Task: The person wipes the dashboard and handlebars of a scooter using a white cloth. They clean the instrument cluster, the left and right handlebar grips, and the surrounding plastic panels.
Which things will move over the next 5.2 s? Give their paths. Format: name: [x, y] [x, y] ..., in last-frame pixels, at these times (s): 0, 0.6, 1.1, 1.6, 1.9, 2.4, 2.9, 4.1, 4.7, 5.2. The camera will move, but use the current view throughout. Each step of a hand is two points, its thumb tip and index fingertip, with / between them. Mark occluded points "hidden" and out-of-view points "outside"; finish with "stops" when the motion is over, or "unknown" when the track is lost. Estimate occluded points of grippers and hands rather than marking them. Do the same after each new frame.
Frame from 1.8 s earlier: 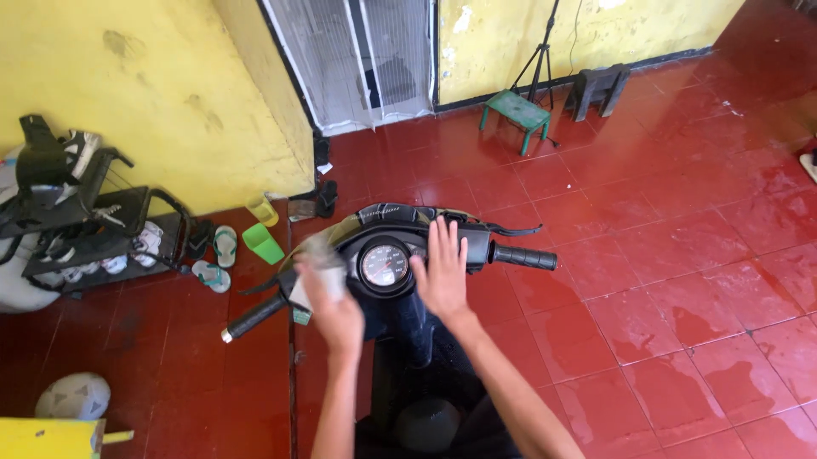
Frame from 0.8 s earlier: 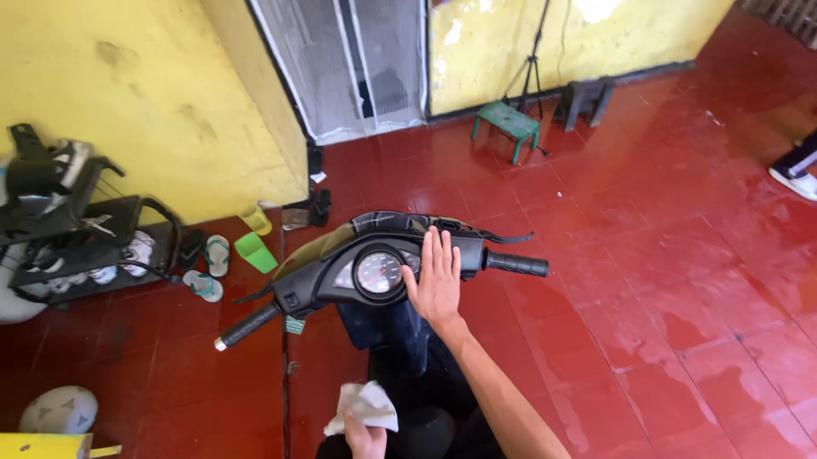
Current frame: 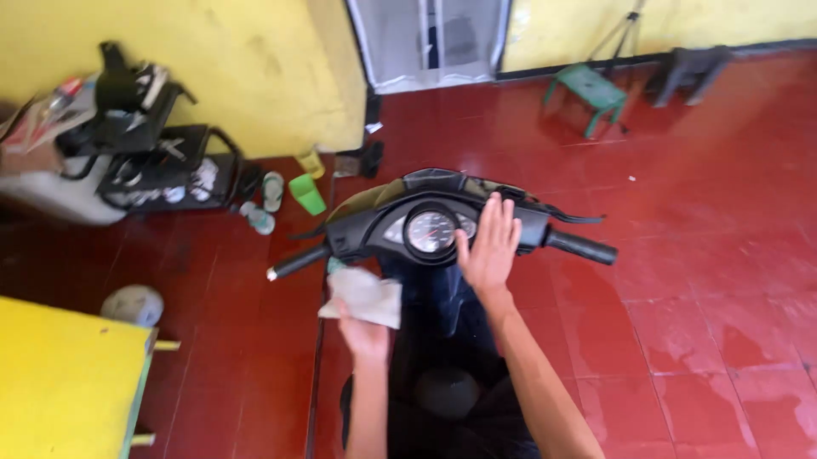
white cloth: [363, 297] [320, 225] [345, 210] [322, 222] [315, 206] [378, 293] [486, 308] [441, 256] [513, 166] [446, 187]
left hand: [331, 297]/[350, 276] [326, 220]/[323, 216] [363, 208]/[359, 194] [325, 232]/[327, 223] [313, 217]/[315, 210] [372, 274]/[372, 290] [447, 274]/[446, 261] [390, 203]/[382, 186] stops
right hand: [456, 232]/[490, 200] [455, 226]/[490, 196] [454, 225]/[487, 195] [456, 225]/[488, 196] [456, 225]/[487, 196] [431, 301]/[424, 273] [492, 307]/[496, 305] [430, 280]/[440, 246] [505, 172]/[507, 139] [446, 198]/[428, 172]

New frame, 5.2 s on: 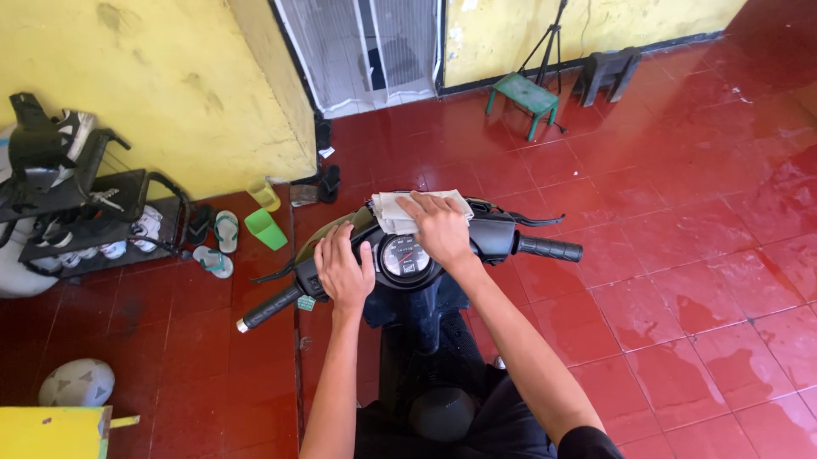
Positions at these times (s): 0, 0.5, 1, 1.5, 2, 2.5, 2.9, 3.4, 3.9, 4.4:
white cloth: [419, 210] [457, 170] [430, 208] [543, 197] [501, 224] [605, 208] [543, 237] [572, 206] [626, 237] [565, 222]
right hand: [420, 221]/[399, 198] [464, 191]/[470, 166] [424, 215]/[416, 200] [570, 204]/[564, 197] [501, 234]/[493, 209] [582, 219]/[588, 207] [511, 232]/[530, 231] [570, 205]/[574, 202] [611, 245]/[618, 224] [572, 232]/[576, 220]

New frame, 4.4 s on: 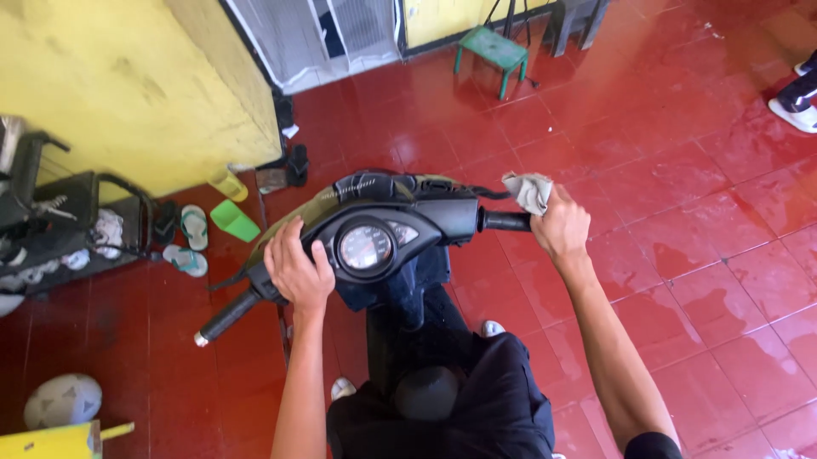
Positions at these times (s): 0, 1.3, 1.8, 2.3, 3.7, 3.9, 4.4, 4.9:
white cloth: [530, 193] [498, 169] [523, 301] [446, 386] [478, 390] [464, 383] [444, 262] [405, 256]
left hand: [320, 241]/[303, 218] [317, 249]/[303, 227] [315, 274]/[278, 261] [442, 391]/[422, 358] [448, 398]/[453, 380] [443, 382]/[447, 367] [383, 274]/[377, 256] [375, 277]/[357, 233]
right hand: [538, 203]/[541, 189] [505, 162]/[510, 178] [532, 305]/[539, 279] [444, 408]/[438, 386] unknown

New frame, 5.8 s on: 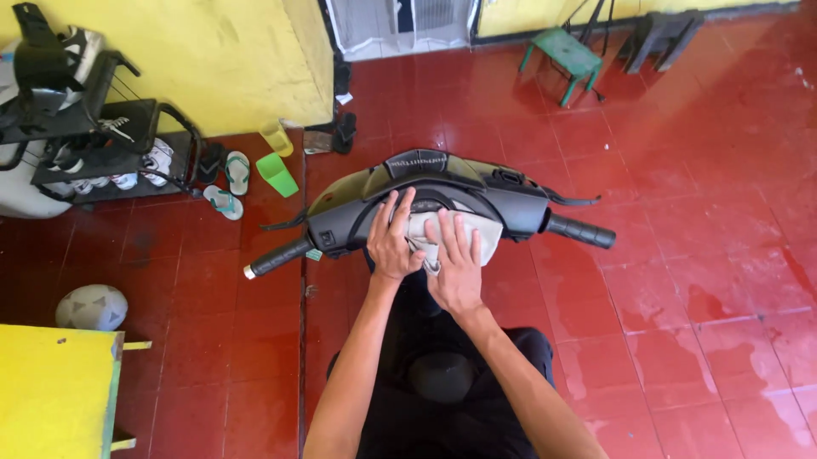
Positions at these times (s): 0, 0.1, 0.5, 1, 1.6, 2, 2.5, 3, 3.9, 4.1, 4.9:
white cloth: [453, 237] [452, 244] [464, 291] [499, 202] [471, 242] [475, 266] [402, 285] [381, 177] [409, 148] [413, 160] [418, 210]
left hand: [428, 260]/[410, 201] [429, 260]/[411, 203] [430, 240]/[414, 201] [430, 245]/[423, 207] [432, 247]/[426, 205] [422, 240]/[428, 219] [384, 275]/[388, 265] [392, 180]/[391, 174] [404, 159]/[404, 152] [416, 166]/[415, 155] [415, 227]/[431, 194]
right hand: [433, 259]/[428, 222] [431, 265]/[427, 228] [487, 284]/[475, 272] [479, 212]/[511, 175] [450, 268]/[458, 224] [471, 269]/[472, 247] [405, 250]/[397, 222] [427, 225]/[427, 193] [431, 223]/[427, 189] [432, 224]/[427, 190] [427, 238]/[436, 205]

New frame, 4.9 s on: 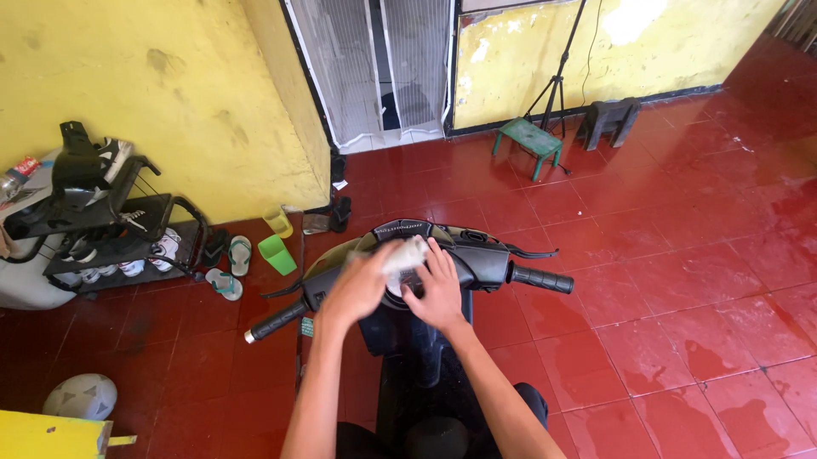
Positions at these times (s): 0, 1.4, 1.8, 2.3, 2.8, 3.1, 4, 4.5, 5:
white cloth: [393, 259] [463, 245] [407, 309] [403, 265] [468, 282] [463, 246] [576, 282] [476, 274] [531, 296]
left hand: [391, 273]/[404, 245] [360, 261]/[352, 245] [359, 267]/[349, 243] stops
right hand: [407, 286]/[412, 256] [446, 257]/[464, 222] [410, 341]/[404, 292] [408, 285]/[384, 253] [471, 305]/[457, 265] [443, 266]/[449, 251] [567, 288]/[579, 278] [462, 298]/[460, 258] [545, 300]/[541, 294]

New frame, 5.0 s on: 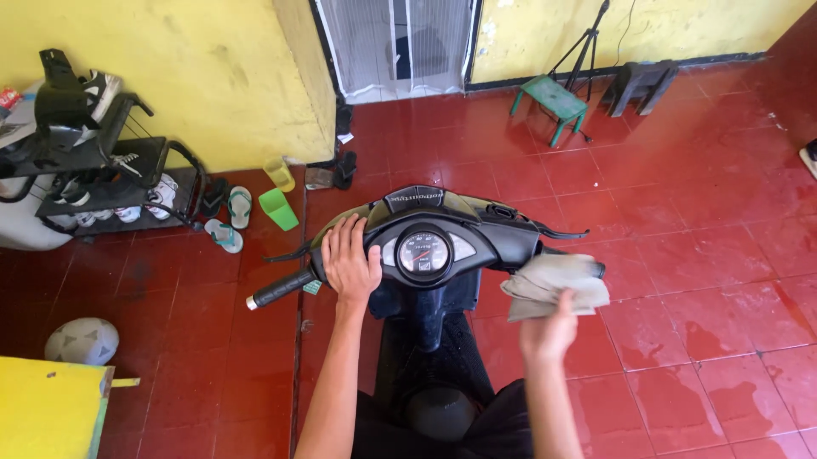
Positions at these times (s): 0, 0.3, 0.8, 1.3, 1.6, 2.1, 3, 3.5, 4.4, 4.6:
white cloth: [555, 286] [621, 301] [442, 274] [500, 279] [437, 242] [433, 239] [460, 259] [433, 352] [338, 231] [346, 230]
left hand: [378, 247]/[365, 218] [378, 239]/[362, 217] [377, 241]/[361, 217] [378, 247]/[364, 217] [379, 249]/[365, 219] [382, 251]/[367, 216] [381, 249]/[365, 216] [405, 313]/[389, 288] [358, 230]/[358, 211] [363, 232]/[366, 216]
right hand: [570, 292]/[565, 284] [620, 300]/[639, 290] [427, 311]/[423, 265] [520, 271]/[517, 267] [438, 260]/[419, 230] [429, 266]/[406, 230] [455, 295]/[440, 261] [440, 348]/[434, 337] [410, 255]/[416, 222] [411, 259]/[417, 226]

